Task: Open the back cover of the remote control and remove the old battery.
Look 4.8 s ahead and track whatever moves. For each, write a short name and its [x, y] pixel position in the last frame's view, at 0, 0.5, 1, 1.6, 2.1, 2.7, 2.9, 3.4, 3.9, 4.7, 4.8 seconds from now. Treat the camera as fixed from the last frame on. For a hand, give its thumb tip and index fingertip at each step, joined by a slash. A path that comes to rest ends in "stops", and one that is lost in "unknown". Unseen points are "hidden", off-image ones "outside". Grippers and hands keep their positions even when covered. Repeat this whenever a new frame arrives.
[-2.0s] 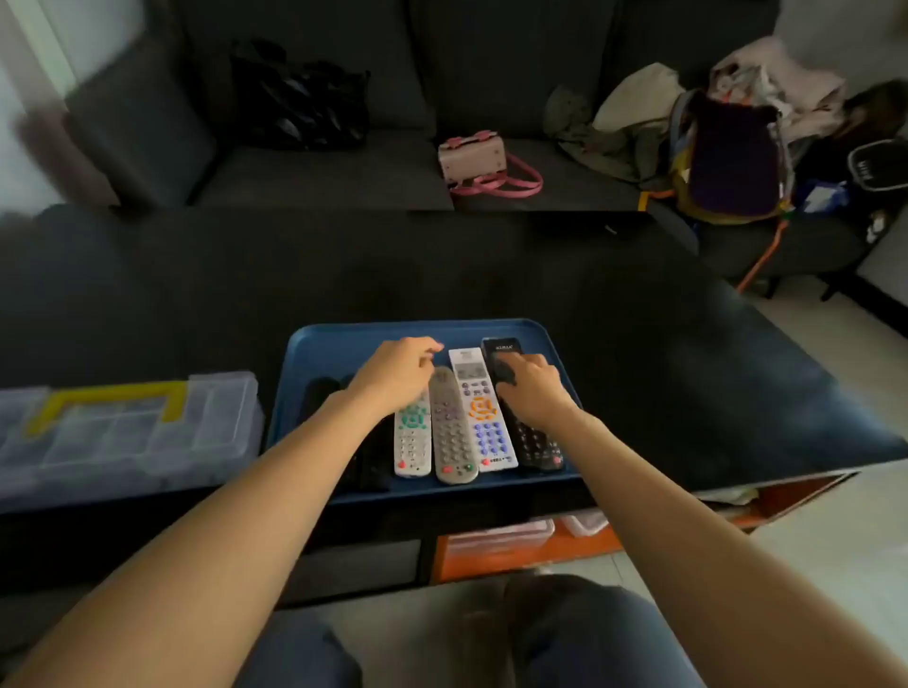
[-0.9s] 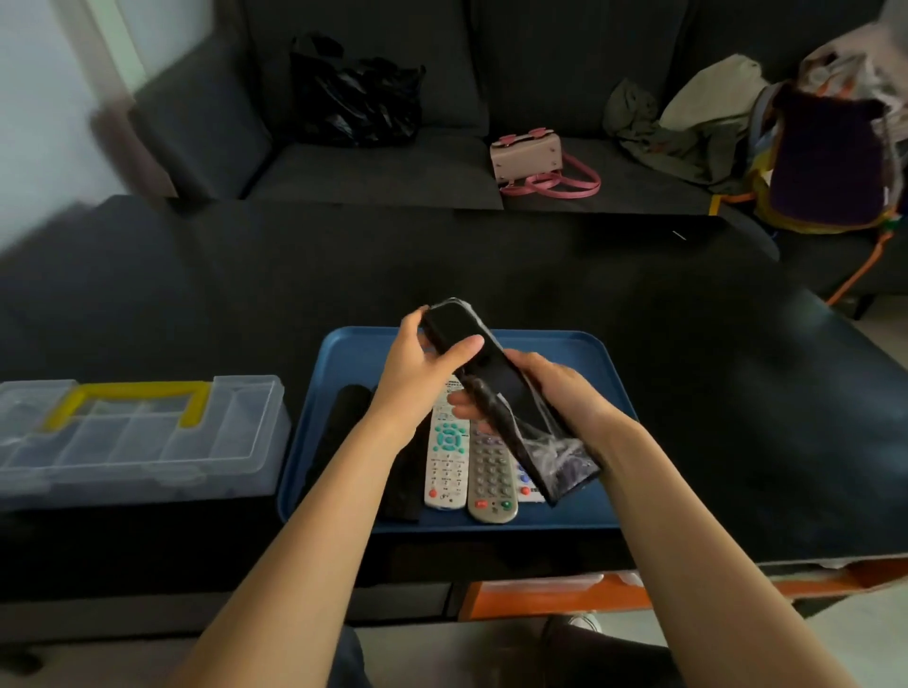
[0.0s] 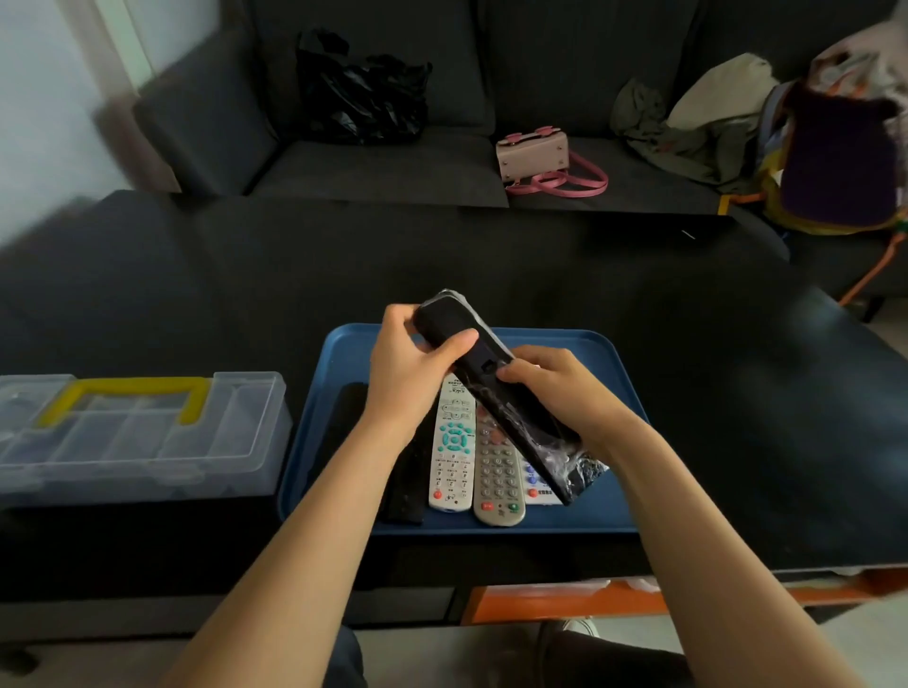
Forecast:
black remote in plastic wrap: [508, 396] [516, 396] [521, 398] [621, 413] [614, 416] [571, 410] [565, 407] [562, 410] [560, 403] [570, 408] [567, 409]
black battery cover: [455, 329] [479, 331] [487, 333] [563, 373] hidden hidden hidden hidden hidden hidden hidden
silver and black battery: hidden hidden hidden [595, 346] [580, 348] [538, 346] hidden hidden hidden hidden hidden
black and yellow battery: hidden hidden hidden [605, 341] [588, 343] [546, 341] [540, 338] [536, 342] [535, 335] stops
left hand: [472, 333]/[433, 305] [487, 353]/[472, 297] [479, 344]/[489, 330] [544, 369]/[558, 365] [565, 345]/[563, 319] [535, 360]/[535, 338] [528, 366]/[531, 348] [524, 362]/[524, 366] [527, 352]/[528, 330] [542, 352]/[541, 338] [540, 343]/[530, 342]
right hand: [495, 370]/[487, 380] [504, 360]/[492, 358] [508, 361]/[499, 377] [611, 375]/[601, 384] [598, 374]/[590, 384] [554, 367]/[557, 374] [549, 367]/[554, 372] [548, 369]/[550, 375] [546, 362]/[550, 371] [550, 363]/[548, 372] [547, 364]/[542, 377]

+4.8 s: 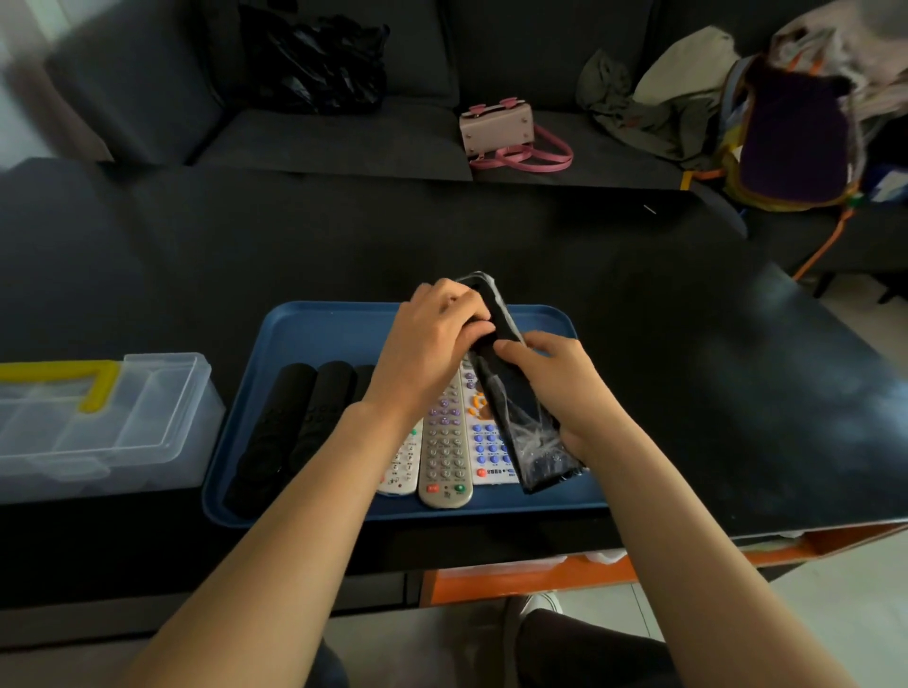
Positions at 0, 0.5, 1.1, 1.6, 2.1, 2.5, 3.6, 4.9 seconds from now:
black remote in plastic wrap: [516, 386] [506, 383] [499, 388] [491, 388] [494, 381] [491, 375] [484, 380] [494, 384]
silver and black battery: hidden [457, 307] [436, 303] [417, 306] [430, 305] [433, 306] [418, 303] hidden
black and yellow battery: [487, 307] [473, 306] [469, 326] [457, 327] [463, 326] [462, 321] [454, 320] [461, 309]
left hand: [488, 317]/[480, 317] [480, 315]/[464, 292] [460, 297]/[455, 291] [445, 292]/[443, 298] [452, 286]/[443, 286] [458, 287]/[452, 289] [444, 296]/[444, 291] [464, 328]/[466, 297]
right hand: [495, 339]/[491, 353] [486, 337]/[487, 341] [478, 340]/[487, 346] [468, 345]/[482, 344] [471, 342]/[487, 336] [471, 335]/[486, 333] [465, 332]/[478, 341] [476, 330]/[482, 354]

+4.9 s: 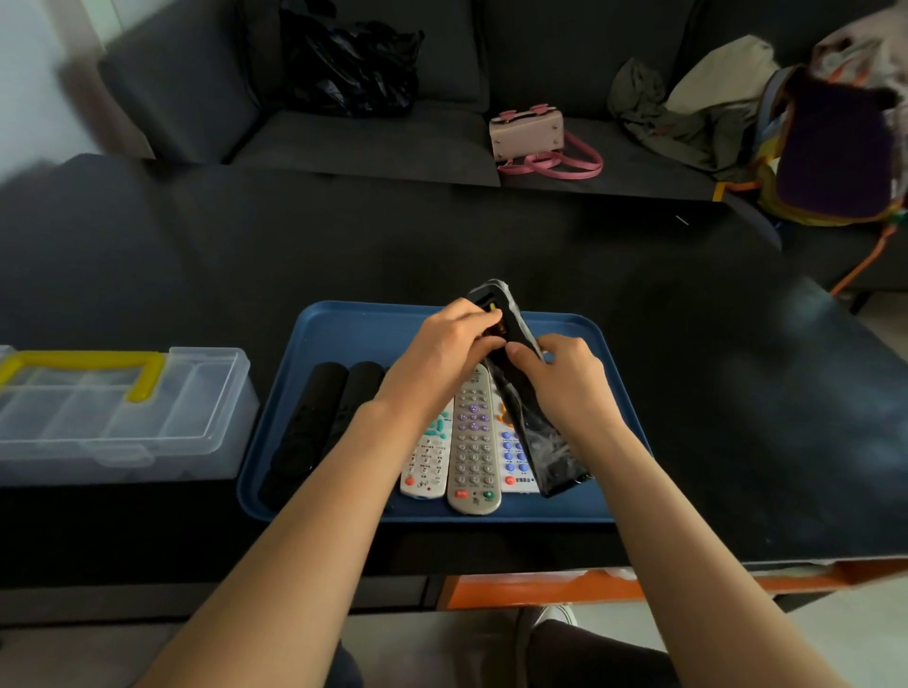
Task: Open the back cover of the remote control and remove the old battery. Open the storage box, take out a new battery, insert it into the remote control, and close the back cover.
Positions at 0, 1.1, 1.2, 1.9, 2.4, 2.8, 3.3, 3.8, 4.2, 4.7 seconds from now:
black remote in plastic wrap: [526, 392] [536, 393] [542, 394] [559, 414] stops
silver and black battery: hidden [462, 310] [463, 310] [489, 332] hidden hidden hidden hidden hidden hidden
black and yellow battery: [495, 315] [474, 303] [476, 304] [494, 347] [231, 327] hidden hidden hidden hidden [193, 342]
clear storage box with yellow handle: [99, 416] [99, 416] [99, 416] [99, 416] [99, 416] [138, 412] [141, 410] [112, 422] [88, 419] [103, 416]
left hand: [497, 334]/[500, 303] [489, 305]/[487, 293] [488, 298]/[490, 303] [498, 320]/[510, 325] [223, 328]/[239, 327] outside outside outside outside [153, 350]/[155, 344]
right hand: [510, 336]/[514, 360] [518, 342]/[522, 350] [528, 346]/[534, 340] [560, 391]/[569, 381] [302, 376]/[306, 318] [77, 475]/[95, 361] [162, 431]/[126, 363] [157, 440]/[111, 358] [97, 370]/[127, 295] [232, 300]/[247, 284]

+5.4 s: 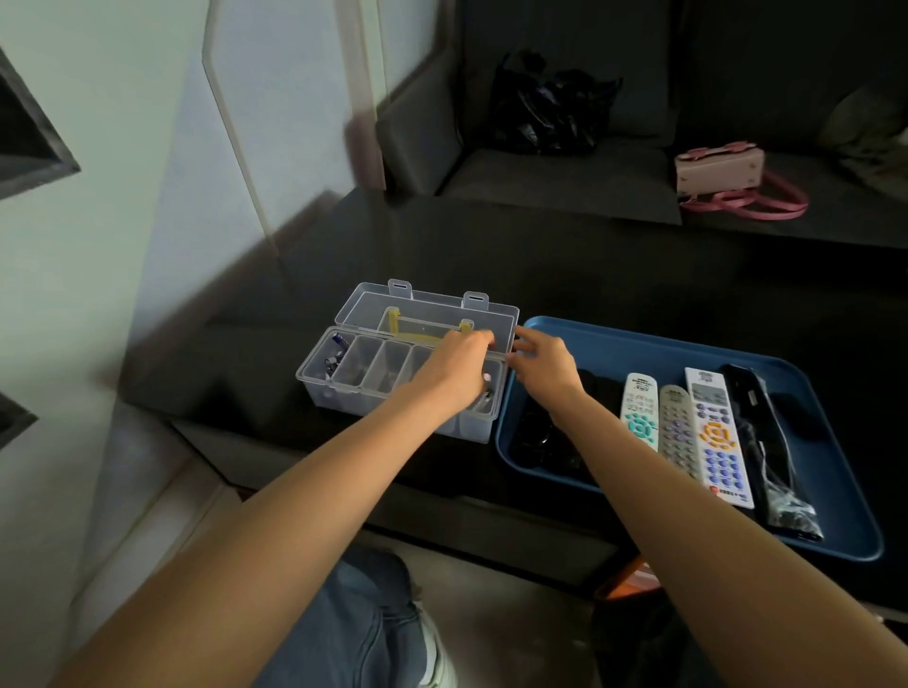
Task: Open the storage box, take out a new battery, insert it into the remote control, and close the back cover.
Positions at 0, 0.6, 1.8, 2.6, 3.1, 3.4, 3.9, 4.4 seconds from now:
black remote in plastic wrap: [766, 447] [766, 447] [766, 447] [766, 447] [766, 447] [766, 447] [767, 450] [780, 435]
purple battery: hidden hidden hidden hidden [404, 339] [552, 345] [699, 369] [713, 362]
purple battery: hidden hidden hidden hidden [393, 318] [540, 328] [675, 386] hidden
left hand: [480, 374]/[493, 345] [319, 338]/[332, 330] [335, 365]/[342, 363] [335, 364]/[346, 355] [408, 322]/[410, 308] [555, 324]/[559, 322] [691, 354]/[705, 361] [712, 343]/[702, 343]
right hand: [510, 354]/[510, 321] [376, 364]/[390, 322] [349, 394]/[371, 327] [350, 393]/[370, 325] [415, 330]/[412, 331] [564, 335]/[568, 345] [732, 412]/[770, 392] [746, 389]/[775, 387]

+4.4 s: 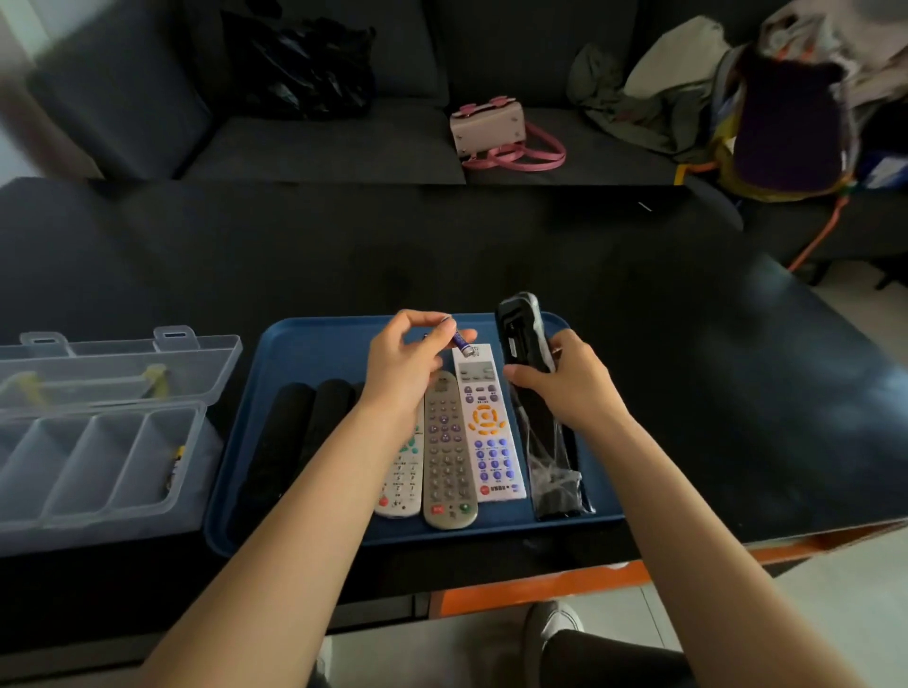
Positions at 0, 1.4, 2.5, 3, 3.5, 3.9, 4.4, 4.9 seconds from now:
black remote in plastic wrap: [541, 407] [506, 410] [499, 402] [504, 408] [499, 417] [508, 417] [543, 425] [614, 400]
purple battery: [461, 342] [473, 338] [470, 329] [469, 338] [464, 340] [475, 339] [510, 353] [594, 331]
purple battery: hidden [435, 338] [427, 316] [442, 322] [454, 327] [467, 334] [501, 353] [585, 333]
left hand: [453, 321]/[448, 321] [478, 344]/[468, 332] [429, 314]/[438, 291] [458, 308]/[461, 309] [464, 313]/[454, 309] [462, 320]/[462, 315] [466, 370]/[498, 336] [518, 359]/[550, 336]
right hand: [504, 362]/[533, 351] [487, 353]/[473, 348] [482, 348]/[467, 336] [481, 354]/[468, 341] [474, 360]/[457, 341] [482, 357]/[465, 349] [516, 366]/[497, 360] [594, 346]/[583, 328]

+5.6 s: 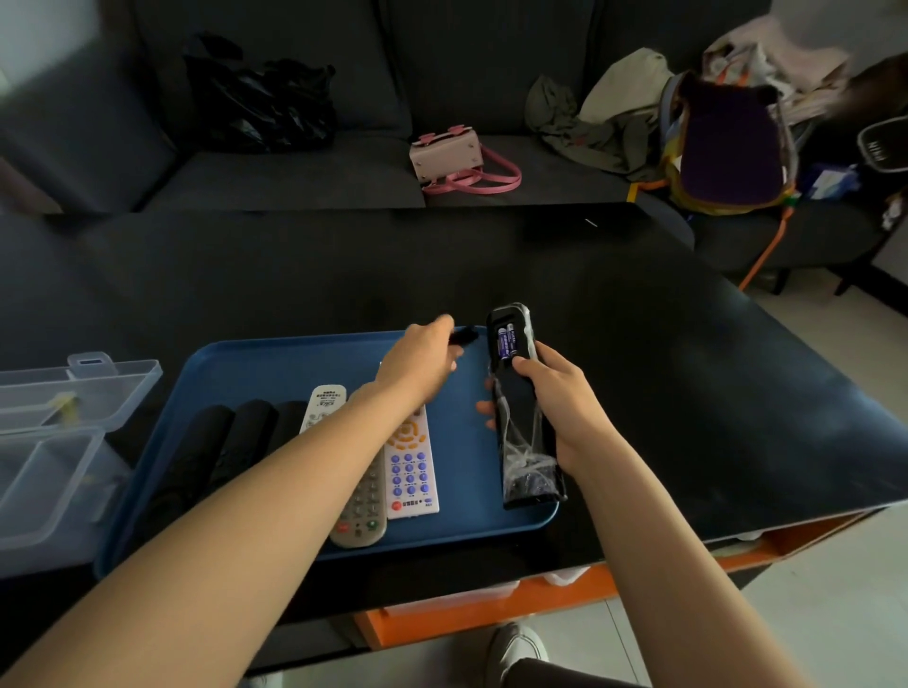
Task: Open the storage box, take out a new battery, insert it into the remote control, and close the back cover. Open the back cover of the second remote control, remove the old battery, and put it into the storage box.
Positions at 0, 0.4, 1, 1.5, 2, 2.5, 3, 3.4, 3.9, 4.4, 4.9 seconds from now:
black remote in plastic wrap: [522, 406] [487, 417] [450, 420] [460, 410] [443, 411] [438, 412] [438, 415] [441, 406] [460, 428] [450, 440] [453, 407]
black battery cover: [463, 336] [419, 331] [375, 324] [408, 348] [400, 339] [417, 339] [415, 341] [415, 331] hidden hidden hidden
purple battery: [511, 342] [468, 348] [427, 354] [439, 333] [427, 349] hidden hidden hidden hidden hidden hidden
purple battery: [502, 343] [460, 351] [421, 358] [431, 334] [421, 353] hidden hidden hidden hidden hidden hidden
left hand: [459, 341]/[452, 343] [423, 321]/[452, 321] [394, 331]/[384, 306] [402, 350]/[397, 300] [418, 331]/[395, 304] [423, 345]/[421, 313] [420, 353]/[414, 319] [420, 352]/[417, 315] [419, 401]/[404, 340] [422, 424]/[411, 358] [382, 348]/[385, 315]
right hand: [513, 358]/[506, 342] [474, 363]/[462, 352] [443, 370]/[418, 363] [457, 359]/[428, 350] [439, 360]/[412, 348] [437, 361]/[410, 342] [437, 362]/[411, 340] [445, 355]/[420, 322] [428, 392]/[459, 365] [433, 402]/[437, 391] [363, 428]/[403, 388]

